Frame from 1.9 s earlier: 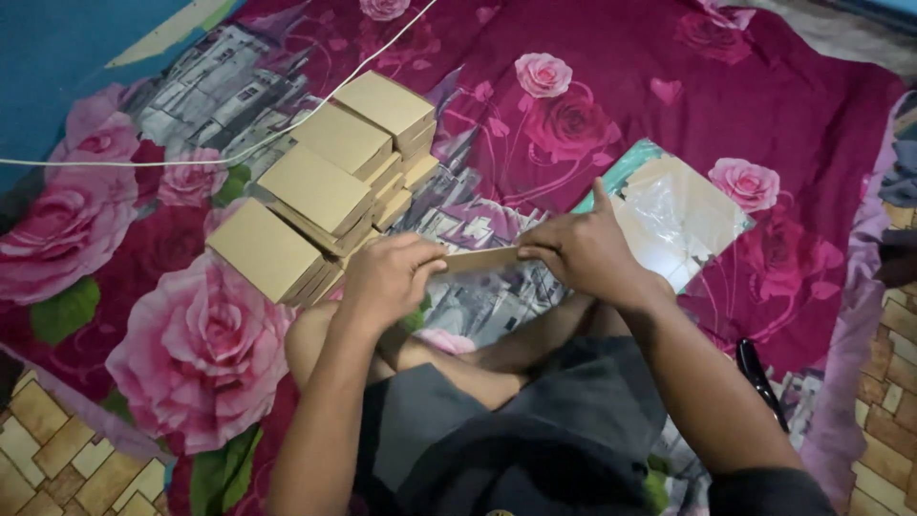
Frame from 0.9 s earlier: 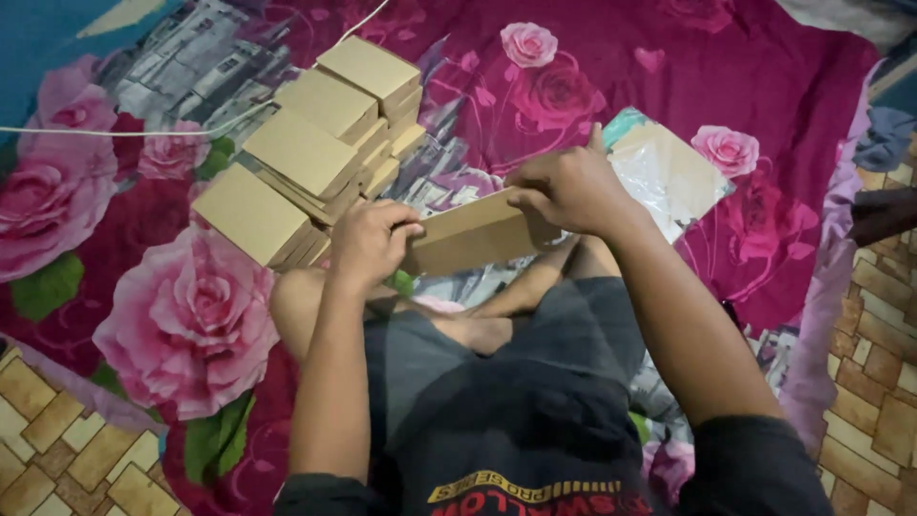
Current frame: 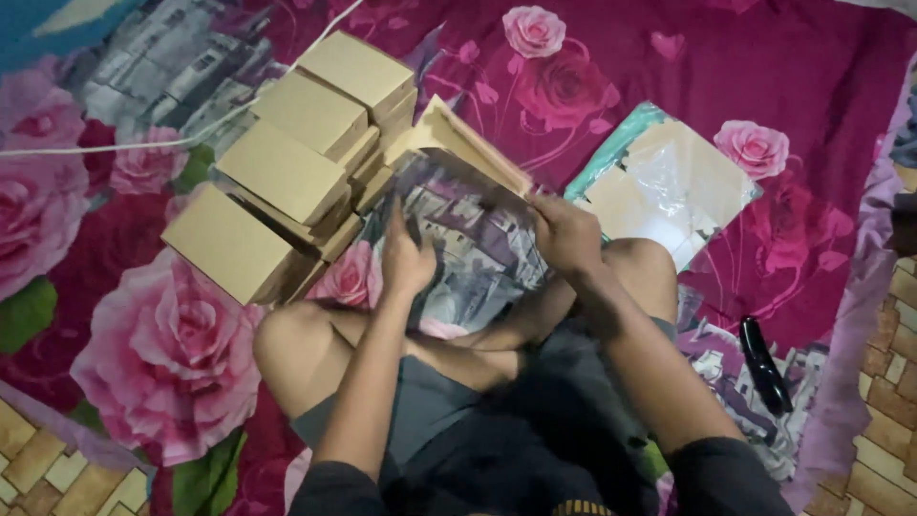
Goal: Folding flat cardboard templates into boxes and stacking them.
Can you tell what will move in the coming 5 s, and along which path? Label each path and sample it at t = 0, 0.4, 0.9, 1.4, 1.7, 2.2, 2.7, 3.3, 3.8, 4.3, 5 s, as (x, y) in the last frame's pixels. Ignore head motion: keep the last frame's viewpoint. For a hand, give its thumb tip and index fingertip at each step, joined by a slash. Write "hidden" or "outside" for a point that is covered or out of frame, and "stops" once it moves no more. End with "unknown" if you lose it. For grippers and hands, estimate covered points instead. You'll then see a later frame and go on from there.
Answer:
brown cardboard box template: (461, 155) (463, 216) (455, 222) stops
left hand: (432, 236)/(398, 198) (435, 269)/(437, 264) (429, 273)/(433, 287) (428, 280)/(436, 281) (427, 278)/(429, 276) (447, 302)/(446, 284) (427, 302)/(435, 289) (440, 298)/(441, 282) (417, 302)/(429, 288) (436, 312)/(441, 279) (422, 296)/(428, 291)
right hand: (533, 210)/(526, 203) (483, 270)/(475, 268) (494, 272)/(486, 275) (487, 265)/(485, 265) (490, 259)/(490, 261) (467, 296)/(457, 282) (508, 279)/(502, 269) (475, 286)/(464, 282) (505, 288)/(504, 276) (474, 289)/(475, 283) (508, 274)/(509, 272)

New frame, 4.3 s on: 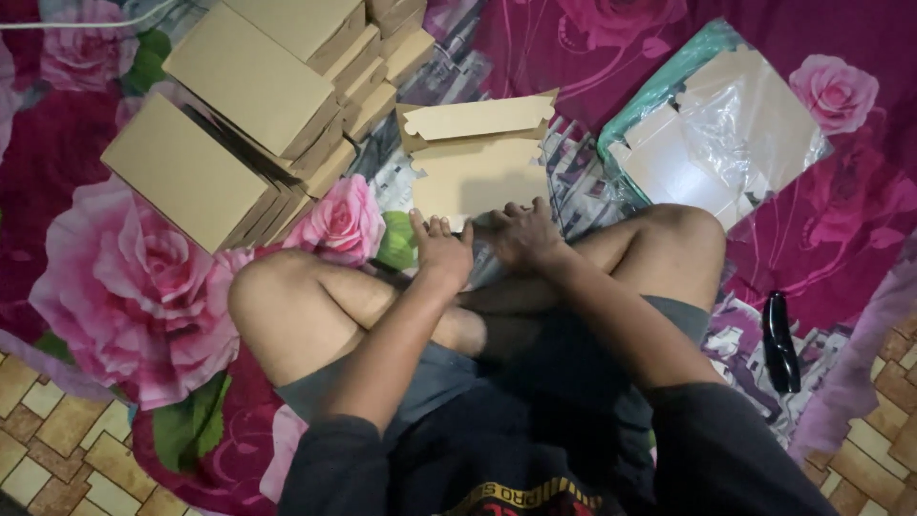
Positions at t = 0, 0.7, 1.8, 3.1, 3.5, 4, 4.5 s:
brown cardboard box template: (479, 161) (481, 166) (484, 208) (481, 173) stops
left hand: (454, 265)/(461, 226) (439, 247)/(445, 239) (450, 246)/(452, 251) (464, 182)/(464, 161) (468, 195)/(462, 162) (443, 205)/(458, 162) (441, 207)/(460, 164)
right hand: (499, 243)/(500, 235) (538, 227)/(539, 223) (525, 241)/(522, 232) (505, 185)/(502, 171) (488, 209)/(492, 166) (503, 206)/(494, 170) (504, 201)/(492, 168)

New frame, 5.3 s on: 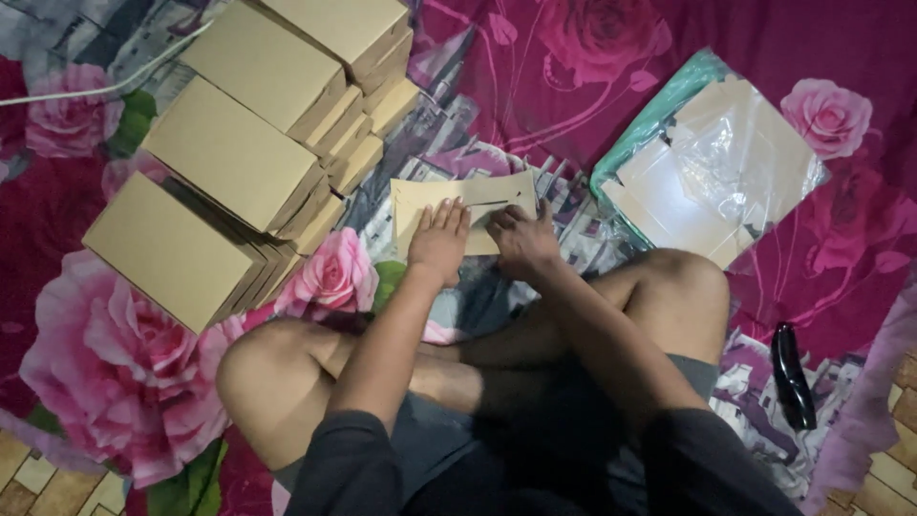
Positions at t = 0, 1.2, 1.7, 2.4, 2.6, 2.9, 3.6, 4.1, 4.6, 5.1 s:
brown cardboard box template: (466, 215) (506, 216) (501, 227) (470, 253) (476, 243) (488, 254) (549, 465) (566, 474) (510, 276) (523, 305)
left hand: (449, 272)/(464, 214) (463, 277)/(462, 271) (450, 284)/(445, 268) (420, 253)/(421, 256) (434, 262)/(426, 242) (428, 269)/(331, 223) (487, 454)/(484, 440) (458, 450)/(458, 446) (439, 345)/(430, 345) (463, 369)/(443, 339)
right hand: (506, 248)/(490, 224) (523, 293)/(517, 277) (509, 283)/(511, 284) (529, 268)/(518, 296) (535, 228)/(526, 243) (531, 249)/(534, 247) (609, 476)/(637, 445) (695, 445)/(703, 427) (575, 341)/(550, 329) (581, 336)/(564, 351)

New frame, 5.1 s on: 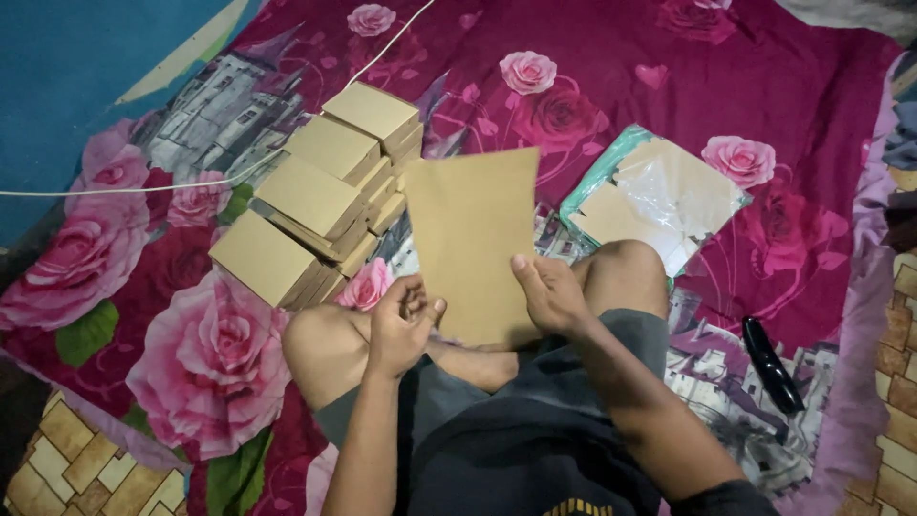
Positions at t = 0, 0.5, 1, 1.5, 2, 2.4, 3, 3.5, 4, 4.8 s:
brown cardboard box template: (476, 247) (472, 248) (462, 218) (469, 246) (460, 208) (477, 204) (470, 226) (462, 228) (471, 227) (472, 232)
left hand: (438, 299)/(424, 281) (421, 247)/(422, 252) (473, 247)/(474, 243) (458, 271)/(444, 224) (442, 234)/(446, 227) (446, 243)/(448, 232) (419, 276)/(426, 254) (448, 311)/(434, 292) (451, 310)/(446, 281) (434, 297)/(437, 300)
right hand: (516, 261)/(512, 286) (518, 244)/(518, 263) (513, 205)/(511, 198) (519, 255)/(517, 234) (514, 233)/(515, 226) (512, 245)/(512, 229) (485, 300)/(473, 283) (481, 289)/(471, 272) (475, 287)/(474, 279) (455, 301)/(457, 293)

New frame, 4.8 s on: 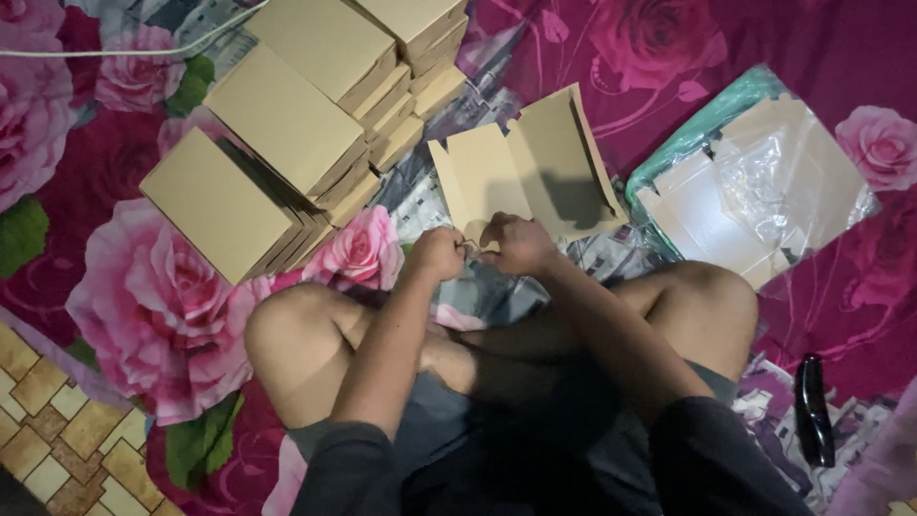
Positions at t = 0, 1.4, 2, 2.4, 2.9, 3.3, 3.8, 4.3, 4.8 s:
brown cardboard box template: (521, 172) (532, 177) (529, 179) (530, 177) (529, 179) (524, 184) (520, 183) (523, 187) (522, 193)
left hand: (461, 249)/(463, 249) (460, 248)/(457, 246) (460, 250)/(455, 246) (458, 247)/(455, 246) (460, 243)/(457, 241) (473, 251)/(471, 247) (489, 264)/(477, 257) (481, 250)/(476, 256) (481, 246)/(476, 244)
right hand: (485, 259)/(488, 245) (486, 249)/(490, 235) (485, 252)/(490, 240) (486, 251)/(491, 239) (487, 244)/(490, 237) (528, 268)/(515, 243) (532, 253)/(531, 247) (525, 241)/(516, 237) (524, 239)/(521, 234)

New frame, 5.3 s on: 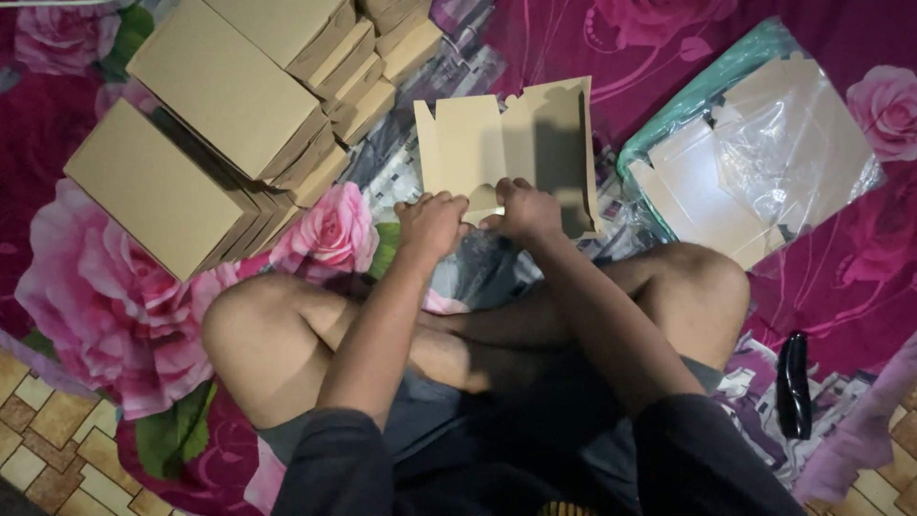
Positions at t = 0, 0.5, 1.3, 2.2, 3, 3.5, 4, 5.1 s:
right hand: (486, 221)/(503, 204) (499, 220)/(504, 199) (488, 225)/(505, 196) (494, 224)/(506, 191) (497, 227)/(509, 186) (495, 222)/(505, 189) (505, 213)/(506, 186) (498, 219)/(506, 188)

